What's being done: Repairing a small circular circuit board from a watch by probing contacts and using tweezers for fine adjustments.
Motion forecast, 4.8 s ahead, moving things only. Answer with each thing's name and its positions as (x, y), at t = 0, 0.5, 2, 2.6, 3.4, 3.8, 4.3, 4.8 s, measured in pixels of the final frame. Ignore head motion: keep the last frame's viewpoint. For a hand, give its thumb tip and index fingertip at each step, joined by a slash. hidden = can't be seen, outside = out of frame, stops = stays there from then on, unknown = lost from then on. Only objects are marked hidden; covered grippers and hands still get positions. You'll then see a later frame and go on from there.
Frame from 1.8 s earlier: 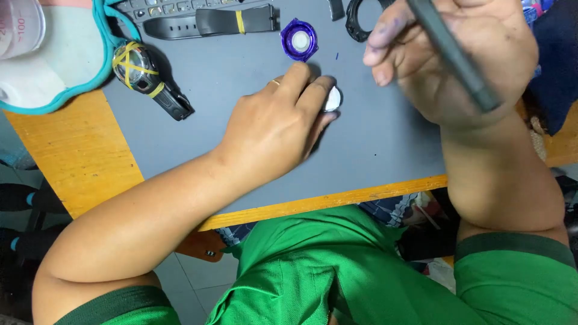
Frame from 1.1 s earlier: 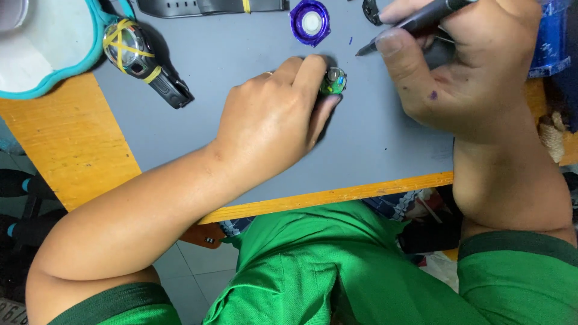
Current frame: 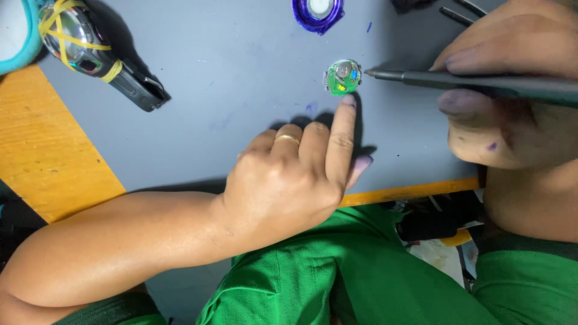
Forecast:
dark precision screwdriver: (483, 84) (485, 79) (486, 77) (486, 78) (487, 83) (480, 106) (477, 110) (472, 108)
left hand: (369, 158)/(347, 102) (369, 150)/(343, 93) (367, 152)/(348, 105) (372, 152)/(344, 100) (369, 144)/(341, 93) stops
right hand: (444, 93)/(455, 55) (449, 85)/(456, 52) (471, 75)/(468, 55) (454, 80)/(463, 48) (448, 79)/(458, 57) (403, 118)/(443, 79) (387, 116)/(436, 85) (387, 110)/(436, 76)

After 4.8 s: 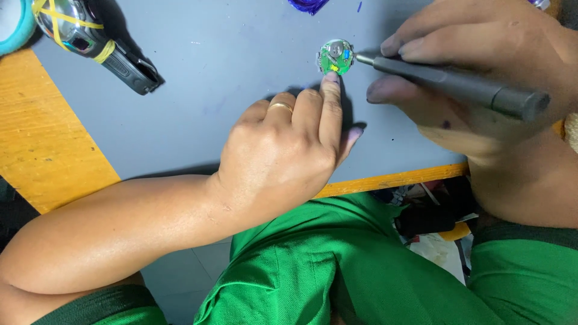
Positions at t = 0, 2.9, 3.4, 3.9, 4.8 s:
small round green circuit board: (335, 57) (336, 90) (336, 90) (336, 90) (331, 63)
dark precision screwdriver: (449, 81) (466, 60) (457, 72) (466, 64) (482, 22)
right hand: (371, 89)/(413, 51) (440, 75)/outside (433, 86)/(491, 13) (433, 72)/(481, 14) (427, 46)/outside

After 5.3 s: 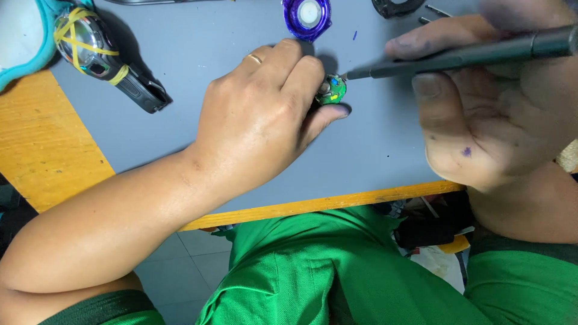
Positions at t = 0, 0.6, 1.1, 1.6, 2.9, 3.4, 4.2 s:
dark precision screwdriver: (461, 58) (445, 91) (452, 84) (460, 67) (447, 85) (453, 75) (457, 72)
left hand: (346, 109)/(304, 83) (349, 108)/(302, 84) (348, 111)/(305, 82) (321, 105)/(298, 89) (324, 101)/(299, 83) (326, 102)/(298, 84) (326, 312)/(339, 317)
right hand: (427, 77)/(484, 1) (402, 103)/(445, 42) (398, 90)/(415, 49) (434, 74)/(419, 55) (400, 96)/(426, 56) (414, 84)/(437, 44) (426, 79)/(474, 28)

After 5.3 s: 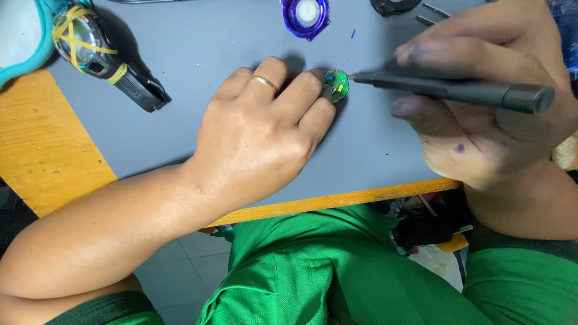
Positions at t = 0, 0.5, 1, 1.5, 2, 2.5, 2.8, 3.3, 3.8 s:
dark precision screwdriver: (450, 88) (457, 82) (449, 83) (466, 56) (465, 54) (460, 53) (461, 53) (421, 68) (396, 77)
metal tweezers: (435, 17) (435, 17) (435, 17) (435, 17) (435, 17) (435, 17) (435, 17) (435, 17) (389, 85)
left hand: (308, 91)/(310, 108) (309, 89)/(311, 106) (306, 86)/(309, 107) (309, 88)/(309, 106) (309, 87)/(308, 106) (304, 86)/(306, 108) (301, 87)/(305, 108) (304, 85)/(307, 105) (308, 79)/(311, 101)
right hand: (392, 94)/(424, 49) (403, 88)/(415, 54) (405, 87)/(449, 26) (418, 69)/(468, 9) (442, 55)/(448, 31) (436, 56)/(437, 30) (436, 54)/(423, 42) (459, 32)/(485, 8) (418, 83)/(417, 70)

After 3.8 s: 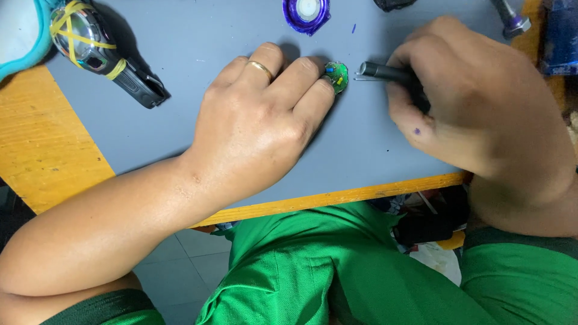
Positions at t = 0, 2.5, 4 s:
small round green circuit board: (335, 77) (319, 86) (327, 72)
dark precision screwdriver: (393, 73) (423, 4) (454, 55)
metal tweezers: (384, 79) (405, 1) (408, 53)
left hand: (303, 74)/(306, 96) (298, 102)/(298, 109) (318, 90)/(311, 54)
right hand: (415, 79)/(414, 66) (411, 2)/(445, 5) (444, 60)/(423, 31)

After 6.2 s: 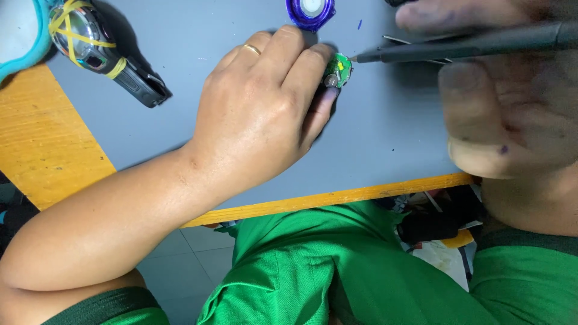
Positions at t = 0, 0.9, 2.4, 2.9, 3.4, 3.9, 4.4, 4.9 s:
small round green circuit board: (338, 70) (339, 69) (350, 65) (350, 65) (350, 65) (348, 63) stops
dark precision screwdriver: (470, 45) (455, 28) hidden hidden hidden (478, 75) (472, 62) (454, 98)
right hand: (428, 64)/(440, 16) (443, 30)/(424, 19) unknown

